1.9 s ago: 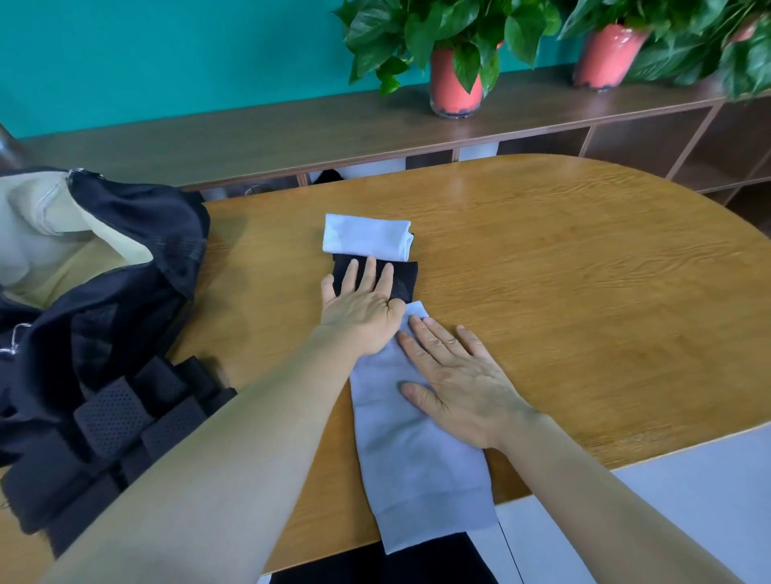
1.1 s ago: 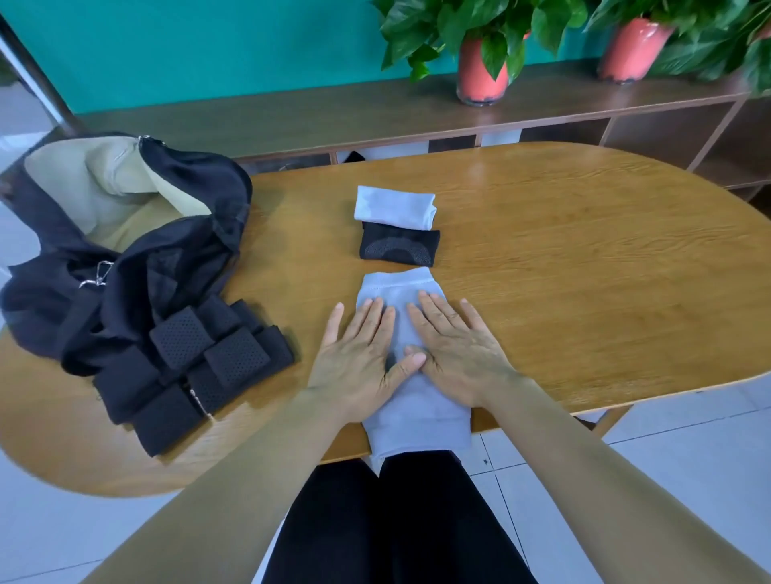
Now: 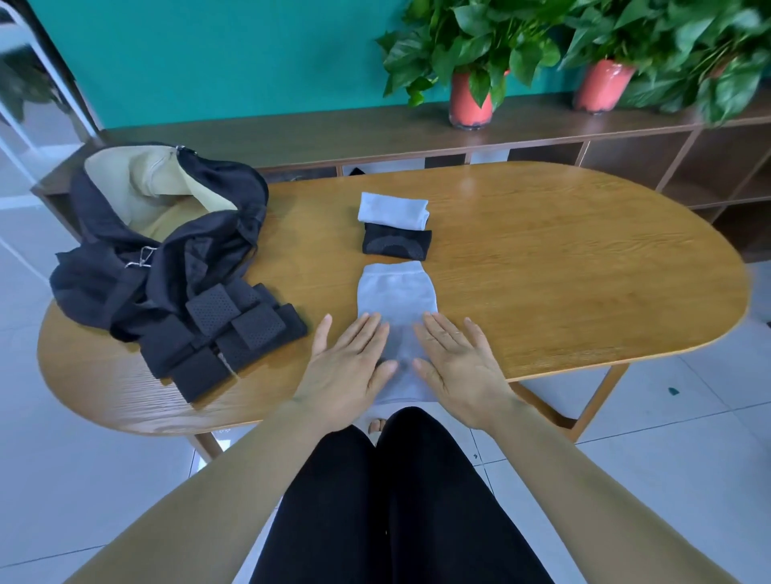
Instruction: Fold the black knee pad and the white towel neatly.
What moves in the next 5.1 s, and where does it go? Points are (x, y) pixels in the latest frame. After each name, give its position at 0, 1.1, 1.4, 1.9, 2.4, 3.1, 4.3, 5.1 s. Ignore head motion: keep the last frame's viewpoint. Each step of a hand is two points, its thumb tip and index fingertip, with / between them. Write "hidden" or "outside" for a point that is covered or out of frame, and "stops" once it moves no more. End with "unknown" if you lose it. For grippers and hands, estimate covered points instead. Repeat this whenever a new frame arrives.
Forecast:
left hand: (393, 357)/(384, 315) (374, 338)/(362, 319) (365, 340)/(355, 329) (364, 345)/(362, 348) (407, 384)/(403, 333) (368, 344)/(372, 320) (342, 340)/(375, 314) (366, 354)/(346, 371)
right hand: (414, 351)/(417, 317) (445, 337)/(447, 324) (446, 339)/(454, 327) (443, 351)/(446, 341) (420, 368)/(419, 344) (403, 377)/(388, 372) (417, 361)/(420, 372) (434, 348)/(440, 359)

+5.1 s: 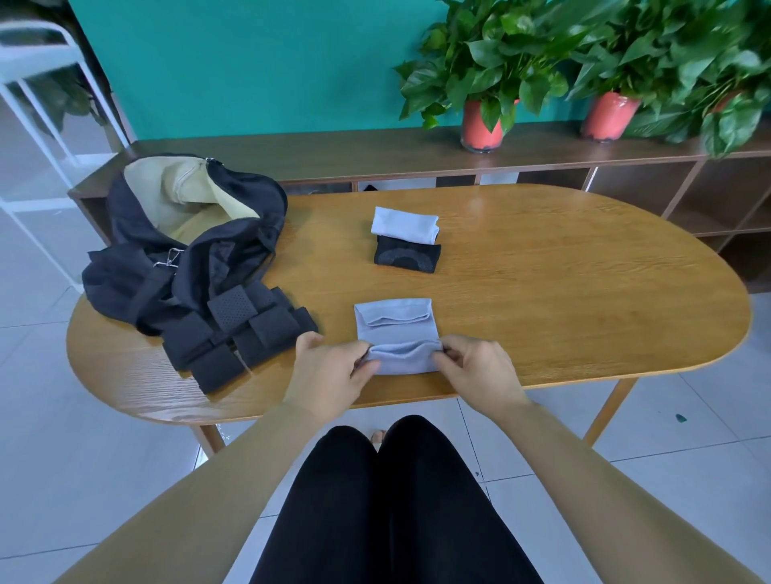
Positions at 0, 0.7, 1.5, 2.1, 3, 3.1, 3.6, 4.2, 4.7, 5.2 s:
light blue-grey knit sleeve: (399, 336) (398, 334) (398, 331) (394, 354) (399, 339) (401, 339) (398, 335) (397, 328) (404, 332) (407, 247)
left hand: (374, 357)/(355, 372) (371, 353)/(373, 322) (406, 391)/(395, 333) (382, 376)/(376, 384) (375, 318)/(361, 309) (374, 319)/(361, 315) (392, 343)/(389, 309) (385, 332)/(391, 307) (372, 315)/(369, 324) (388, 223)/(377, 226)
right hand: (438, 354)/(444, 365) (432, 337)/(440, 343) (411, 376)/(413, 348) (427, 371)/(421, 372) (425, 322)/(444, 304) (425, 324)/(442, 309) (403, 349)/(410, 329) (406, 334)/(403, 316) (438, 314)/(443, 318) (440, 243)/(450, 239)

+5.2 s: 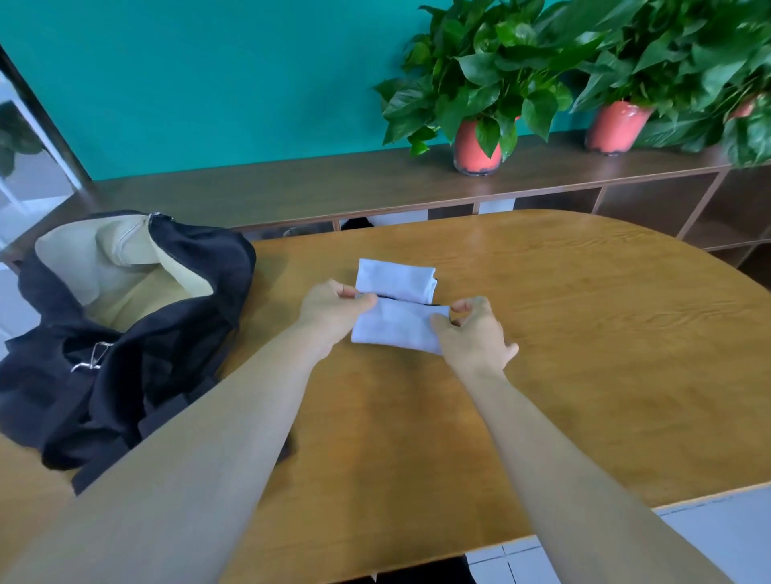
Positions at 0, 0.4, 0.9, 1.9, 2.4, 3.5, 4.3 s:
light blue-grey knit sleeve: (399, 325) (389, 306) (386, 306) (393, 306) stops
pile of folded black straps: (163, 421) (163, 421) (163, 421) (163, 421) (163, 421) (163, 421) (190, 453)
left hand: (374, 291)/(360, 293) (368, 279)/(351, 280) (364, 276)/(351, 269) (364, 262)/(361, 274) (354, 253)/(341, 255) (270, 308)/(277, 288) (175, 472)/(164, 431)
right hand: (440, 313)/(453, 307) (426, 292)/(440, 282) (419, 295)/(416, 280) (424, 262)/(430, 274) (432, 254)/(447, 255) (346, 320)/(355, 294) (181, 453)/(193, 405)

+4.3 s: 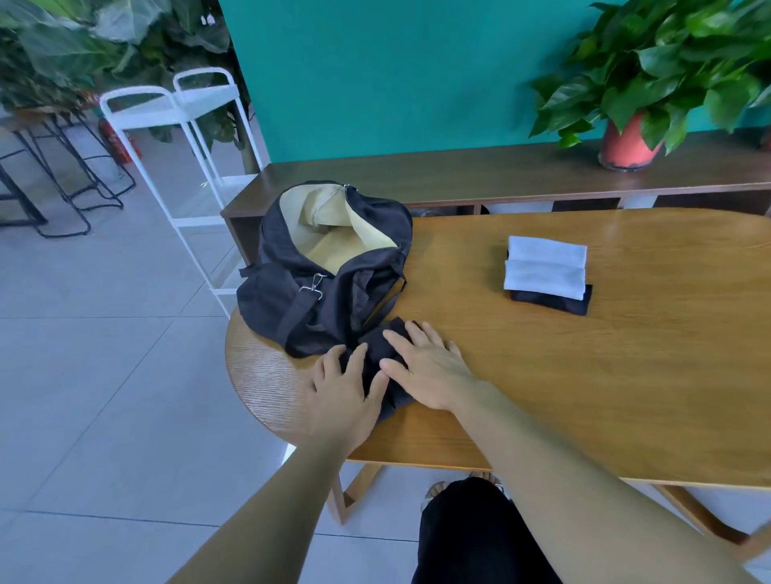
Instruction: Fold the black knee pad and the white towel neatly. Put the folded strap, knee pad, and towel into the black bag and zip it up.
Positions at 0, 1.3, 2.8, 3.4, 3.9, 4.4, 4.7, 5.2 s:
black duffel bag: (328, 267) (328, 267) (331, 266) (397, 303) (417, 313) (429, 323) (448, 342) (446, 347)
pile of folded black straps: (378, 365) (673, 357) (713, 356) stops
left hand: (383, 368)/(364, 344) (702, 366)/(667, 326) (355, 320)/(350, 299) (498, 367)/(500, 331) (469, 310)/(486, 290) (390, 272)/(384, 232) (393, 292)/(391, 246) (399, 279)/(403, 249)
right hand: (385, 358)/(386, 328) (708, 343)/(700, 320) (420, 309)/(422, 282) (515, 302)/(514, 322) (516, 291)/(528, 315) (523, 307)/(533, 264) (562, 330)/(566, 291) (501, 296)/(492, 295)

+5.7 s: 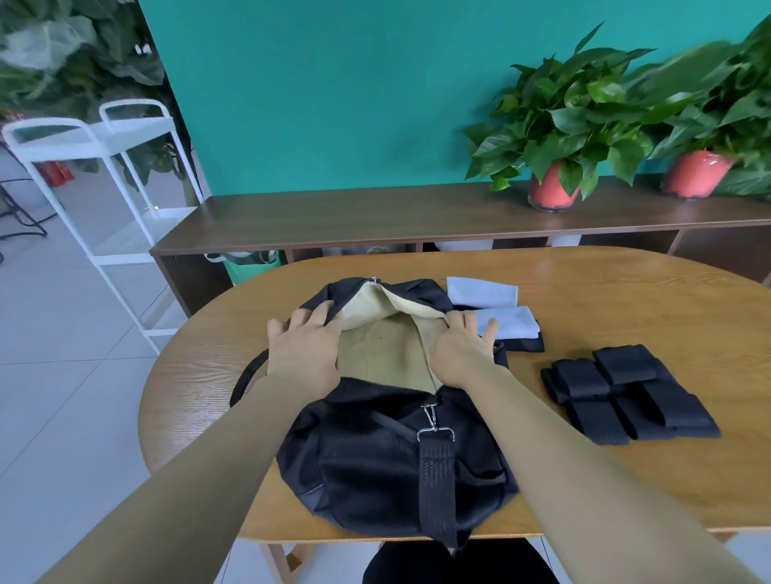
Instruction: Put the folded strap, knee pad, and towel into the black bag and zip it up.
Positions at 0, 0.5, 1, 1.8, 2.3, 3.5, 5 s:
folded black strap: hidden hidden hidden (535, 330) (360, 340) (351, 338) (351, 338)
folded black strap: hidden hidden hidden hidden (562, 384) (562, 384) (374, 332)
left hand: (323, 359)/(339, 303) (343, 351)/(362, 309) (351, 356)/(368, 305) (330, 323)/(346, 279) (333, 311)/(348, 287) (332, 333)/(344, 288) (308, 334)/(333, 280)
right hand: (451, 350)/(441, 330) (546, 365)/(527, 334) (578, 397)/(575, 348) (571, 377)/(551, 352) (387, 369)/(376, 337) (475, 355)/(445, 333) (388, 350)/(385, 340)

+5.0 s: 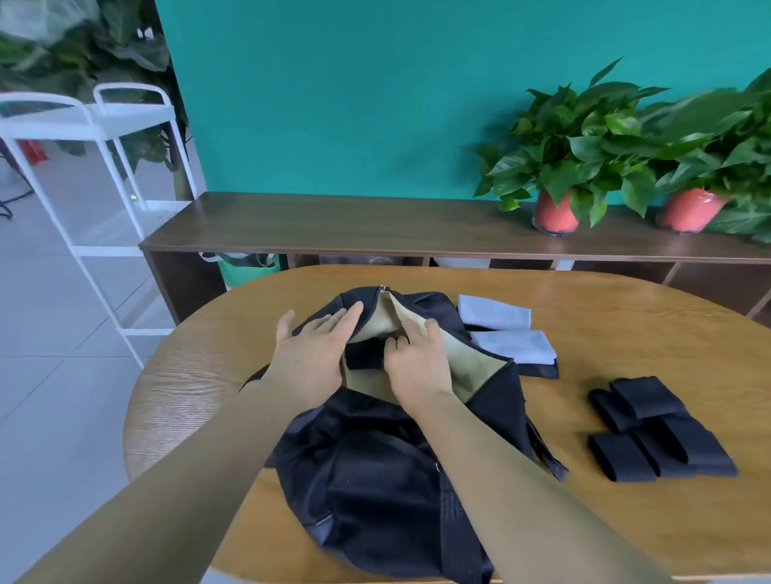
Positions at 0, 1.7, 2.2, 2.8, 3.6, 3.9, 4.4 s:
folded black strap: (620, 456) (592, 438) (392, 387) (360, 377) hidden hidden (389, 388)
left hand: (325, 349)/(355, 293) (322, 374)/(348, 313) (325, 383)/(350, 311) (327, 382)/(336, 308) (387, 379)/(406, 315) (406, 380)/(432, 316) (370, 359)/(396, 300)
right hand: (405, 370)/(401, 358) (623, 505)/(607, 480) (410, 415)/(398, 401) (372, 418)/(367, 405) (643, 441)/(627, 414) (654, 432)/(653, 401) (674, 461)/(658, 443)

